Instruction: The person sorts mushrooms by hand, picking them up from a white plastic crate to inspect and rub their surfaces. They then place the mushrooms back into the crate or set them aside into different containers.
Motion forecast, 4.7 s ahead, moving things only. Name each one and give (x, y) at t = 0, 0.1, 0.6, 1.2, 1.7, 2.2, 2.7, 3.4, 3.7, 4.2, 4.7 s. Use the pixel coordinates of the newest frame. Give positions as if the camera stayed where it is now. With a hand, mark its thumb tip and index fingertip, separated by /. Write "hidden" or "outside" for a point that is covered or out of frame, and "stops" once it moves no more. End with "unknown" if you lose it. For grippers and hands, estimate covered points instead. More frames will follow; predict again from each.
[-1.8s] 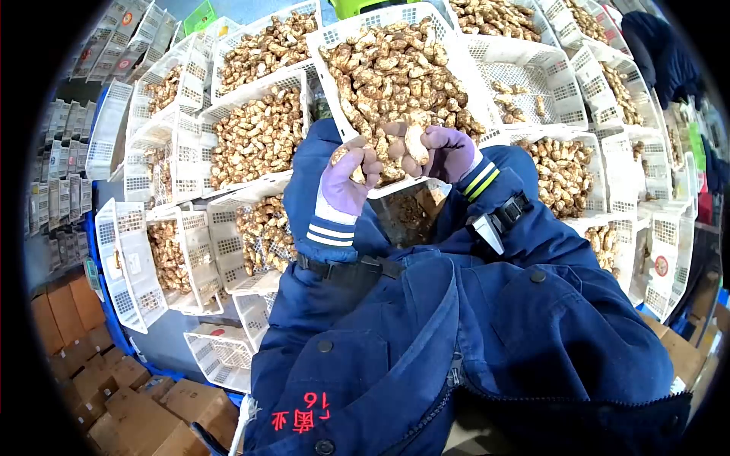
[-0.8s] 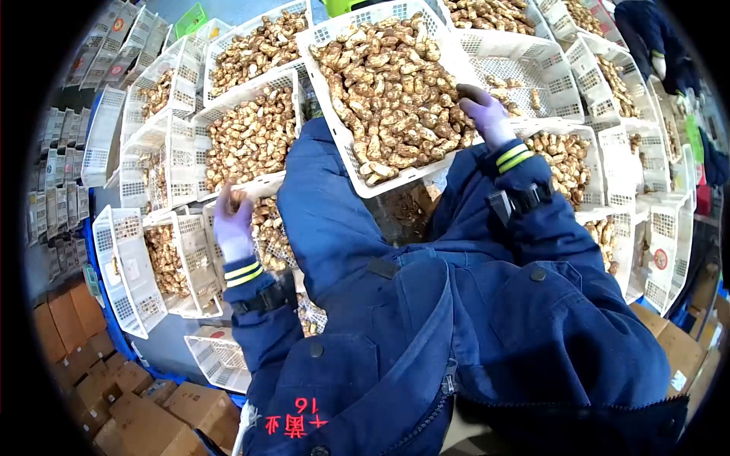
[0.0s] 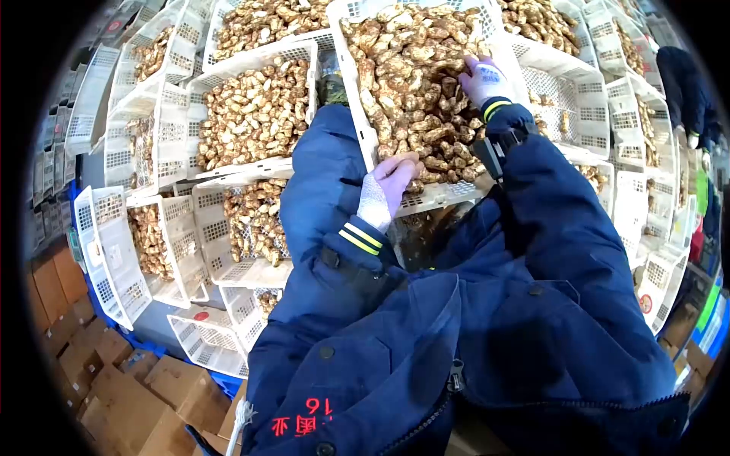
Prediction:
white plastic crate of mushrooms: (422, 91) (422, 91) (422, 91) (422, 91) (422, 91) (422, 91) (422, 91) (435, 94) (412, 92) stops
white-stemmed mushroom: hidden (457, 76) (413, 156) (402, 153) (399, 189) (401, 193) hidden hidden hidden hidden hidden
thick speckled mushroom: hidden hidden hidden (467, 97) (446, 172) (484, 192) (599, 254) hidden hidden hidden hidden
left hand: (409, 162)/(416, 155) (410, 150)/(421, 153) (409, 157)/(425, 142) (423, 172)/(412, 158) (424, 191)/(423, 169) (414, 215)/(418, 171) (547, 205)/(546, 174) (448, 195)/(445, 176) (423, 172)/(412, 156) stops
right hand: (462, 74)/(464, 58) (461, 88)/(457, 65) (476, 54)/(483, 38) (476, 97)/(469, 67) (457, 204)/(452, 163) (502, 205)/(488, 207) (602, 275)/(588, 242) (539, 240)/(540, 234) (570, 224)/(579, 225) (580, 188)/(586, 195) (547, 219)/(556, 207)

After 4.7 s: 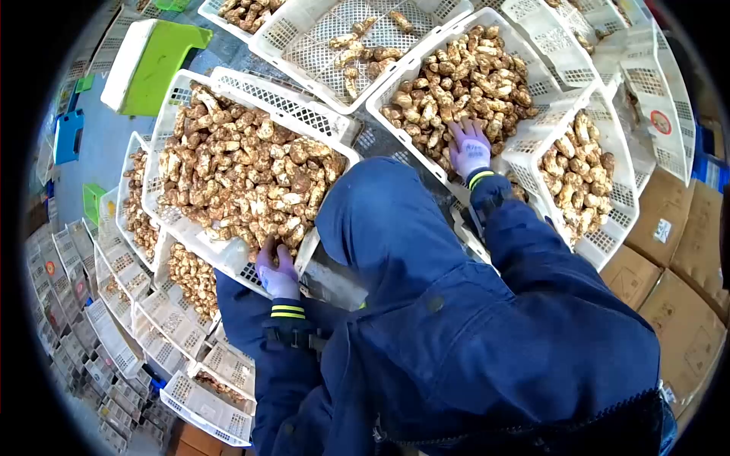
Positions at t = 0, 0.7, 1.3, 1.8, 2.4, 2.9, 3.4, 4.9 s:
white plastic crate of mushrooms: (249, 173) (245, 170) (246, 172) (228, 178) (230, 169) (219, 205) (224, 193) (224, 193)
left hand: (280, 246)/(271, 238) (285, 255)/(281, 248) (254, 277)/(239, 265) (204, 282)/(205, 273) (231, 265)/(221, 254) (228, 295)/(219, 281) (257, 270)/(260, 256) (204, 364)/(203, 350)
right hand: (454, 143)/(452, 123) (397, 122)/(392, 101) (313, 141)/(320, 108) (285, 146)/(276, 118) (322, 145)/(310, 118) (260, 176)/(247, 158) (255, 183)/(254, 163) (246, 282)/(241, 268)

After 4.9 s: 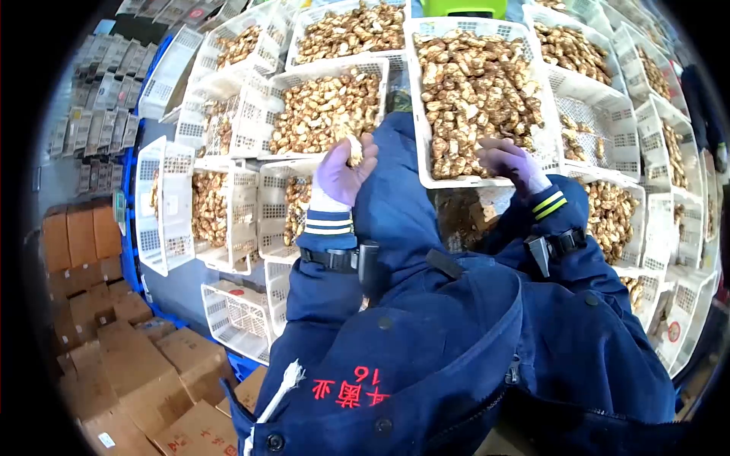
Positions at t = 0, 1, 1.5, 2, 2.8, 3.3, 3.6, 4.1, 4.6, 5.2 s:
small pale mushroom: (354, 149) (300, 152) hidden hidden hidden hidden hidden hidden hidden hidden
large brown-capped mushroom: hidden hidden hidden (477, 111) (470, 159) (419, 148) (231, 99) hidden hidden hidden
slender brown-capped mushroom: hidden hidden hidden hidden hidden hidden hidden hidden (450, 142) (431, 143)
left hand: (341, 145)/(356, 137) (292, 149)/(300, 147) (273, 95)/(282, 92) (449, 144)/(452, 137) (466, 168)/(473, 159) (418, 146)/(422, 134) (243, 106)/(259, 98) (441, 133)/(448, 134) (455, 142)/(457, 132) (443, 131)/(445, 127)
right hand: (494, 152)/(482, 143) (495, 156)/(489, 151) (485, 130)/(492, 116) (483, 124)/(476, 99) (476, 172)/(471, 130) (514, 139)/(511, 129) (501, 132)/(501, 120) (464, 87)/(470, 83) (504, 100)/(506, 88) (503, 105)/(500, 99)

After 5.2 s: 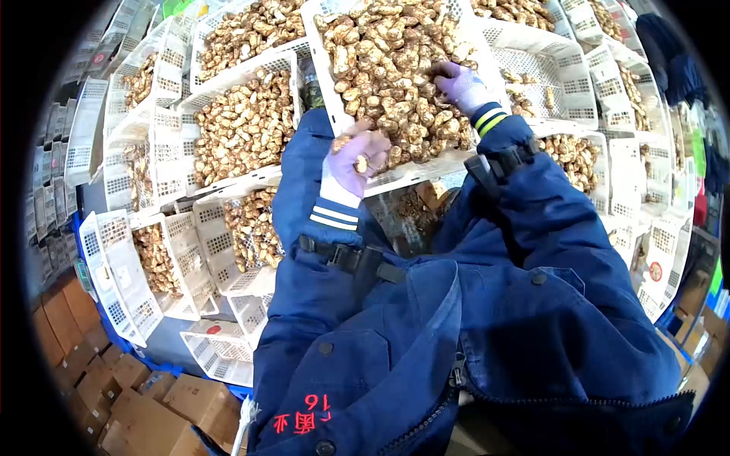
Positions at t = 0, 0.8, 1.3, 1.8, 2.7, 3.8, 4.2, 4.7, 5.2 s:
slender brown-capped mushroom: (351, 153) (359, 173) (340, 196) (198, 234) (377, 188) (370, 194) (366, 196) (352, 169) (341, 147)
white-stemmed mushroom: hidden (393, 147) (383, 183) hidden hidden hidden hidden hidden hidden
stubby speckled mushroom: hidden hidden hidden hidden (408, 144) (404, 168) (403, 177) (259, 147) hidden
left hand: (362, 138)/(365, 127) (368, 158)/(378, 135) (369, 192)/(363, 148) (186, 220)/(181, 207) (393, 176)/(408, 170) (377, 178)/(389, 162) (384, 179)/(405, 171) (241, 149)/(257, 144) (372, 141)/(373, 127)
right hand: (434, 80)/(428, 72) (423, 160)/(391, 113) (414, 176)/(394, 162) (448, 82)/(450, 59) (440, 148)/(408, 136) (420, 151)/(390, 134) (413, 169)/(389, 136) (441, 142)/(425, 138) (498, 100)/(491, 84)

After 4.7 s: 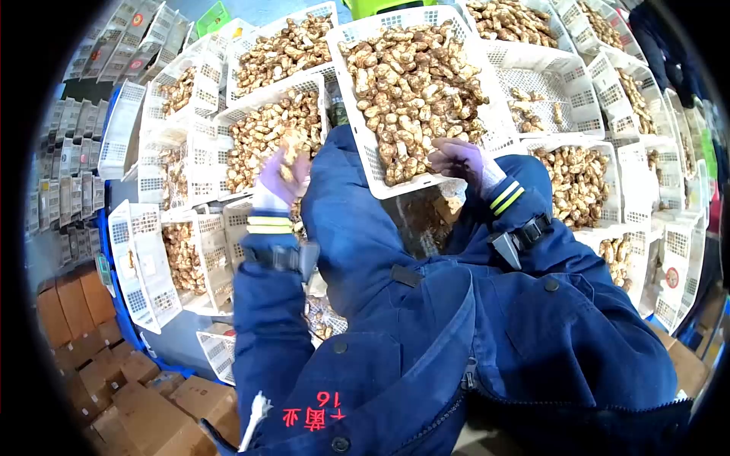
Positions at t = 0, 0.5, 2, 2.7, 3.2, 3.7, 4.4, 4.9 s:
slender brown-capped mushroom: (367, 161) (359, 147) (401, 167) (400, 178) (402, 175) (383, 163) (377, 167) (335, 184)
brown mushroom: hidden hidden (428, 146) (561, 151) hidden hidden hidden hidden
long pale mushroom: hidden hidden hidden hidden hidden hidden (422, 149) (285, 190)
left hand: (276, 148)/(289, 146) (384, 141)/(386, 132) (431, 166)/(426, 160) (419, 173)/(429, 162) (424, 167)/(428, 165) (402, 155)/(407, 151) (409, 164)/(414, 147) (271, 193)/(282, 182)
right hand: (444, 145)/(433, 144) (494, 108)/(488, 95) (429, 170)/(418, 160) (560, 150)/(555, 144) (652, 127)/(643, 120) (469, 73)/(460, 55) (440, 150)/(428, 106) (436, 152)/(426, 133)

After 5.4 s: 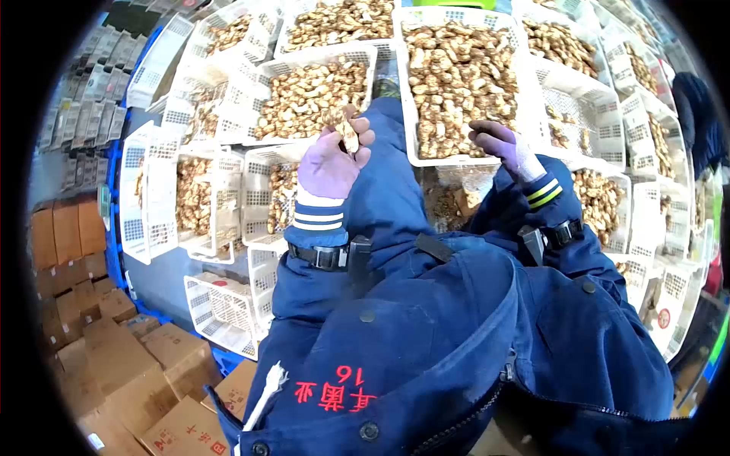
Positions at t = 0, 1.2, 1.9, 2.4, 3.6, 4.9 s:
thick pale mushroom: hidden hidden (431, 123) (462, 128) (574, 117) hidden
left hand: (334, 132)/(353, 109) (304, 136)/(293, 130) (389, 121)/(394, 116) (435, 130)/(449, 134) (460, 155)/(461, 157) (430, 129)/(436, 134)
right hand: (480, 138)/(472, 126) (441, 129)/(428, 115) (441, 129)/(433, 112) (480, 131)/(466, 100) (576, 114)/(586, 112) (459, 130)/(465, 123)

